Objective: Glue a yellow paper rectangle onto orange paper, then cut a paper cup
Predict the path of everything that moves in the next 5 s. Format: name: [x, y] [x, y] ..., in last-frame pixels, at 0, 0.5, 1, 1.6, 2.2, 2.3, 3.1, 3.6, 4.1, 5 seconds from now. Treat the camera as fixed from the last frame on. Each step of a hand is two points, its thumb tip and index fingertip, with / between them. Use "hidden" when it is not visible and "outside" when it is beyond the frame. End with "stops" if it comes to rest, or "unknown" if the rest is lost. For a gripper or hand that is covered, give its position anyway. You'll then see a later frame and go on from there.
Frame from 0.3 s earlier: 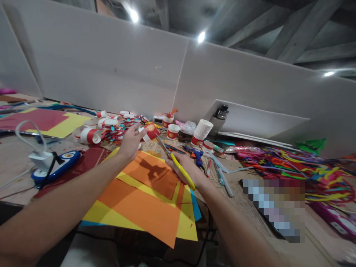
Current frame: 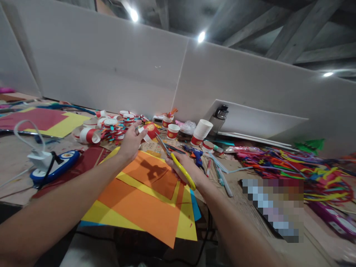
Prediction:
yellow-handled scissors: [172, 155] [172, 155] [182, 149] [187, 146] [172, 154] [171, 154] [169, 156] stops
red and white paper cup: [150, 132] [148, 128] [157, 131] [169, 150] [151, 134] [151, 133] [155, 132] [155, 131] [155, 132] [158, 135]
left hand: [149, 128]/[145, 120] [145, 126]/[143, 121] [153, 133]/[152, 124] [160, 143]/[159, 148] [152, 132]/[147, 135] [150, 131]/[146, 133] [154, 133]/[150, 136] stops
right hand: [166, 159]/[168, 164] [165, 160]/[169, 164] [171, 146]/[172, 146] [176, 152]/[180, 144] [166, 160]/[166, 159] [164, 161]/[166, 161] [163, 161]/[164, 163] [161, 161]/[162, 163] [160, 160]/[162, 163] [163, 161]/[163, 166]

